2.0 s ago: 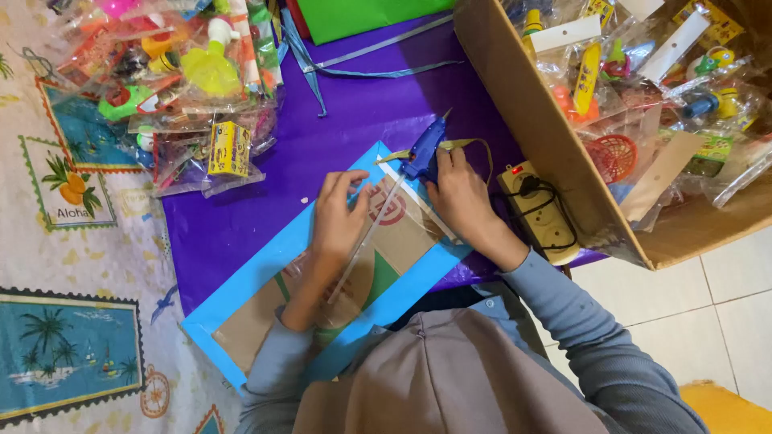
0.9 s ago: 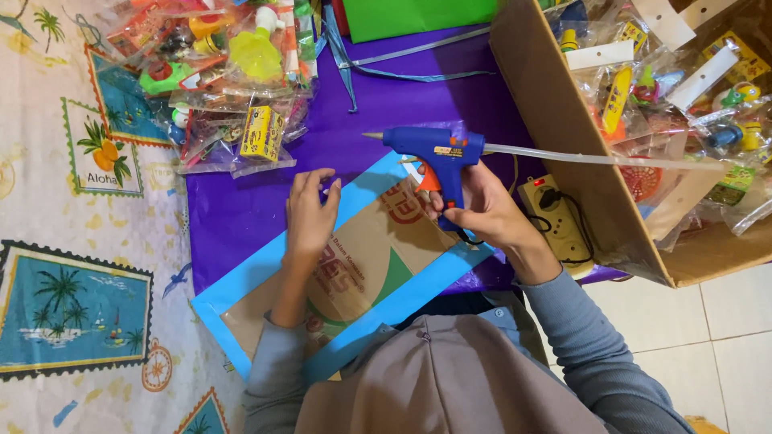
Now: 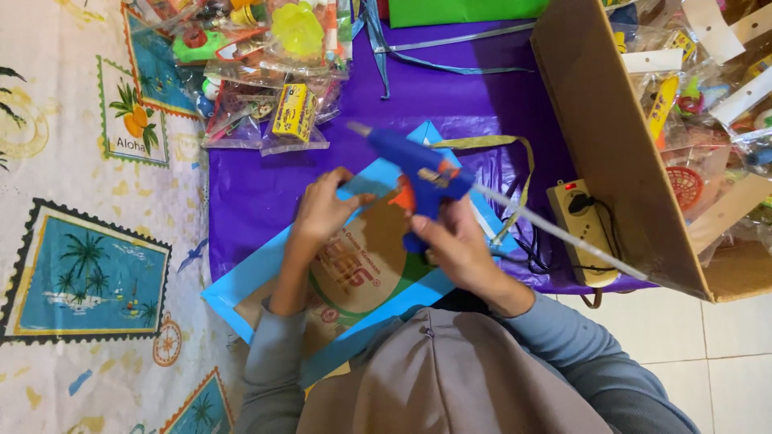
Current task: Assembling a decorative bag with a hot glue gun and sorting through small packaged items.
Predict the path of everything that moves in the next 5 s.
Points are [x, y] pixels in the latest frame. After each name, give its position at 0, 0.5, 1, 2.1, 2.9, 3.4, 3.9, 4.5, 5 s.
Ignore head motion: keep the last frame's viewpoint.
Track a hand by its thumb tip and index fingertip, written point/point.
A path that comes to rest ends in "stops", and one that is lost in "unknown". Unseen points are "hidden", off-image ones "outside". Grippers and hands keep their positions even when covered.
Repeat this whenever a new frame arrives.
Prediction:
blue paper-covered cardboard bag panel with yellow handle: [359, 256] [337, 234] [296, 247] [295, 262] [307, 292] [319, 279] [321, 271] [320, 263] [320, 258]
blue hot glue gun: [422, 171] [538, 134] [485, 134] [462, 150] stops
left hand: [371, 195]/[353, 182] [323, 187]/[307, 172] [227, 220]/[209, 209] [229, 243]/[214, 231] [227, 278]/[214, 257] [248, 267]/[233, 245] [250, 258]/[239, 236] [260, 244]/[245, 228] [287, 214]/[248, 188]
right hand: [416, 219]/[426, 180] [510, 175]/[548, 143] [479, 153]/[490, 148] [474, 205]/[462, 185] [454, 272]/[448, 258] [461, 249]/[460, 251] [462, 247]/[462, 246] [452, 219]/[450, 217] [426, 200]/[420, 187]

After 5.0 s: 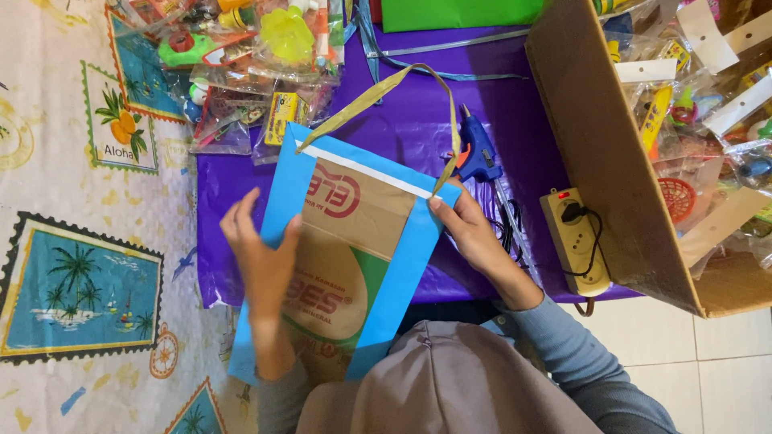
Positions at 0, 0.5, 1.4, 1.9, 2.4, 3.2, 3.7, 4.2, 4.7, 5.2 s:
left hand: [294, 214]/[254, 187] [422, 222]/[421, 198] [410, 208]/[411, 189] [397, 208]/[397, 181] [375, 212]/[373, 189] [268, 155]/[249, 142] [276, 151]/[257, 141] [276, 155]/[260, 144] [258, 158]/[248, 157] [253, 198]/[261, 204]
right hand: [435, 200]/[429, 187] [433, 200]/[426, 196] [471, 182]/[426, 174] [463, 188]/[444, 170] [456, 205]/[454, 196] [429, 226]/[429, 215] [442, 221]/[434, 241] [434, 223]/[428, 211] [436, 217]/[433, 213] [437, 217]/[435, 219]

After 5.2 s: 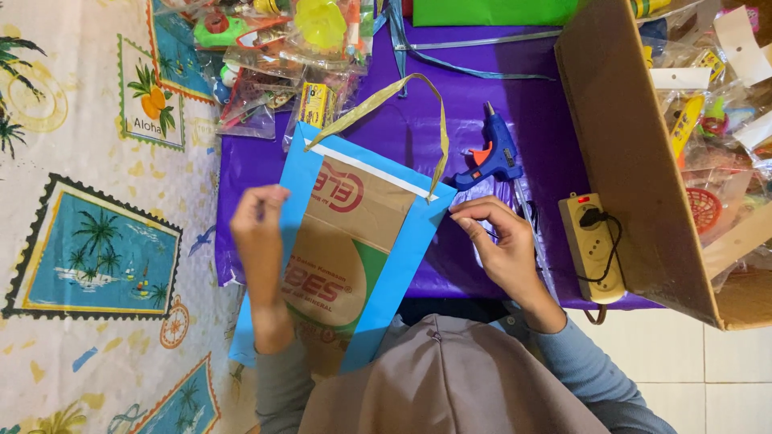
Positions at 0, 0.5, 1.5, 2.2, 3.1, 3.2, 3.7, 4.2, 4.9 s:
blue paper-covered cardboard bag panel with yellow handle: [334, 251] [334, 251] [334, 251] [334, 251] [334, 251] [334, 251] [334, 251] [334, 247] [349, 256]
blue hot glue gun: [498, 148] [498, 148] [498, 148] [498, 148] [498, 148] [498, 148] [498, 144] [521, 173] [438, 199]
left hand: [276, 186]/[283, 192] [437, 249]/[445, 242] [427, 269]/[430, 277] [296, 221]/[307, 240] [234, 236]/[232, 246] [246, 230]/[236, 243] [242, 208]/[257, 214] [294, 192]/[293, 198] [321, 203]/[310, 196]
right hand: [457, 217]/[455, 219] [435, 245]/[443, 219] [429, 274]/[427, 242] [461, 224]/[453, 220] [493, 180]/[484, 179] [492, 170]/[482, 174] [491, 158]/[486, 164] [511, 219]/[502, 211] [434, 221]/[436, 236]

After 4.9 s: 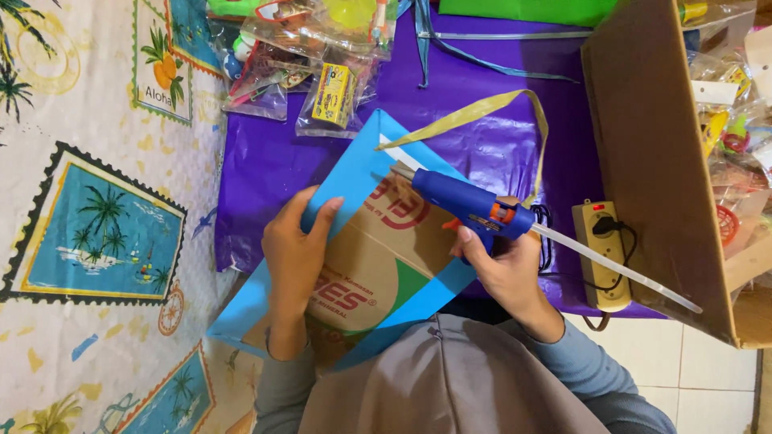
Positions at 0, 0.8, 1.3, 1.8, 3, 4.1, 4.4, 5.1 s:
blue paper-covered cardboard bag panel with yellow handle: [362, 253] [376, 260] [376, 261] [376, 261] [374, 260] [367, 254] [346, 250] [338, 252]
blue hot glue gun: [473, 205] [491, 198] [490, 198] [493, 197] [494, 200] [518, 208] [528, 221] [515, 220]
left hand: [341, 197]/[327, 189] [364, 212]/[342, 201] [363, 212]/[344, 202] [363, 212]/[345, 204] [363, 213]/[346, 205] [353, 208]/[333, 202] [313, 206]/[294, 200] [291, 207]/[281, 208]
right hand: [458, 225]/[458, 240] [476, 217]/[479, 222] [479, 216]/[482, 225] [480, 214]/[481, 231] [486, 214]/[507, 213] [505, 223]/[523, 223] [521, 241]/[543, 236] [512, 243]/[527, 232]

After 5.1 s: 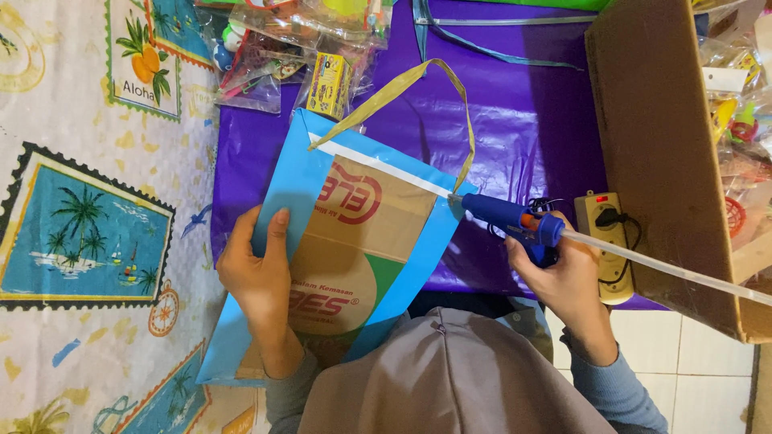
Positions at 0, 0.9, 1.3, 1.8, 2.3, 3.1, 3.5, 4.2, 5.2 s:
blue paper-covered cardboard bag panel with yellow handle: [333, 253] [331, 254] [329, 254] [324, 255] [321, 257] [334, 255] [336, 257] [344, 257] [357, 254]
blue hot glue gun: [513, 221] [513, 226] [511, 227] [528, 223] [489, 238] [470, 230] [471, 240] [451, 247] [441, 246]
left hand: [282, 210]/[272, 211] [270, 212]/[270, 215] [269, 211]/[266, 214] [263, 214]/[262, 217] [256, 216]/[255, 217] [280, 213]/[273, 214] [283, 212]/[276, 213] [297, 210]/[287, 210] [323, 207]/[306, 203]
right hand: [509, 243]/[525, 232] [511, 244]/[525, 231] [509, 244]/[525, 231] [522, 240]/[542, 231] [494, 259]/[501, 237] [472, 250]/[483, 236] [470, 259]/[478, 238] [456, 263]/[464, 243] [426, 255]/[438, 239]

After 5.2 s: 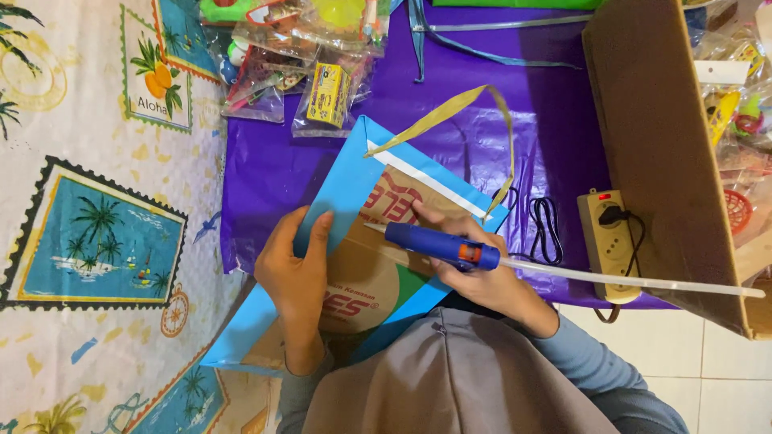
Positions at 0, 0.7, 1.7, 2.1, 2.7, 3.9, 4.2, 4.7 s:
blue paper-covered cardboard bag panel with yellow handle: [359, 256] [350, 261] [326, 264] [314, 261] [315, 277] [282, 285] [265, 232] [330, 275]
blue hot glue gun: [440, 246] [570, 258] [535, 190] [505, 182] [544, 137] [533, 194] stops
left hand: [326, 210]/[309, 207] [296, 224]/[283, 221] [241, 233]/[242, 229] [225, 232]/[227, 235] [215, 254]/[215, 247] [166, 302]/[158, 298] [213, 309]/[222, 303] [427, 266]/[429, 259]
right hand: [426, 255]/[437, 239] [534, 269]/[553, 244] [473, 229]/[492, 198] [474, 191]/[474, 181] [540, 164]/[559, 128] [529, 223]/[557, 188] [506, 227]/[514, 193] [441, 295]/[422, 240]

